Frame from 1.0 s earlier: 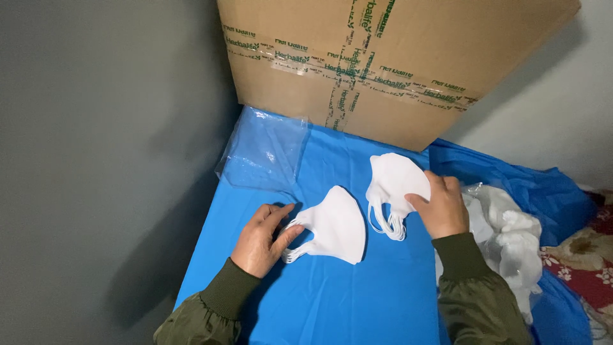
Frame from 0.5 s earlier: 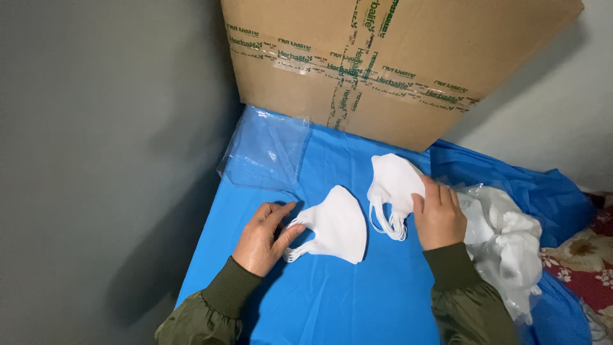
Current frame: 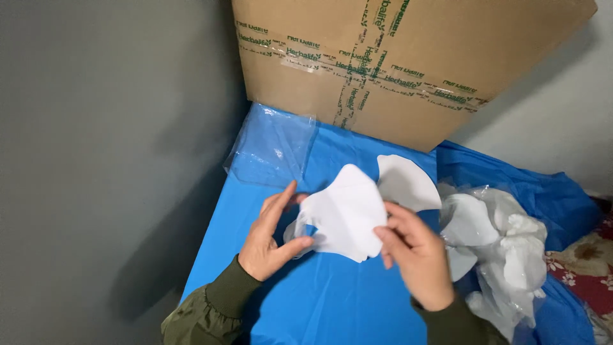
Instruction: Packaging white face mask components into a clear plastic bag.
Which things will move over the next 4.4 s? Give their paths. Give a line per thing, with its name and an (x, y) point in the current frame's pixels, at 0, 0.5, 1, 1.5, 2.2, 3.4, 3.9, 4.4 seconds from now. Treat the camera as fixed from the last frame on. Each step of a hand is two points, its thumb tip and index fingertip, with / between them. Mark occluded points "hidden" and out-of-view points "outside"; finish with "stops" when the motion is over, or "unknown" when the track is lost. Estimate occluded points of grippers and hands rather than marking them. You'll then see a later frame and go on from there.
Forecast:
white face mask: (349, 209) (343, 221) (340, 222) (343, 222) (343, 222) hidden hidden hidden
white face mask: (407, 183) (407, 183) (407, 183) (407, 183) (404, 180) (343, 219) stops
left hand: (307, 237)/(294, 184) (301, 224)/(304, 205) (294, 226)/(308, 209) (304, 227)/(301, 205) (301, 218)/(299, 200) (299, 224)/(302, 203) (283, 230)/(314, 214) (307, 227)/(307, 195)
right hand: (381, 232)/(382, 203) (370, 238)/(374, 209) (364, 239)/(359, 218) (413, 213)/(414, 198) (417, 197)/(434, 176) (368, 233)/(370, 208) (366, 233)/(358, 215) (421, 199)/(425, 184)

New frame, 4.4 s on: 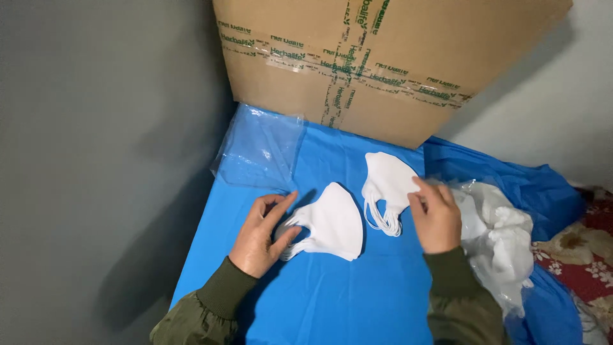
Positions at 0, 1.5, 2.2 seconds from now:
white face mask: (392, 177) (338, 213) (334, 219)
left hand: (298, 227)/(297, 195) (289, 221)/(289, 196) (287, 227)/(301, 207)
right hand: (410, 196)/(414, 181) (362, 231)/(369, 200) (357, 237)/(352, 215)

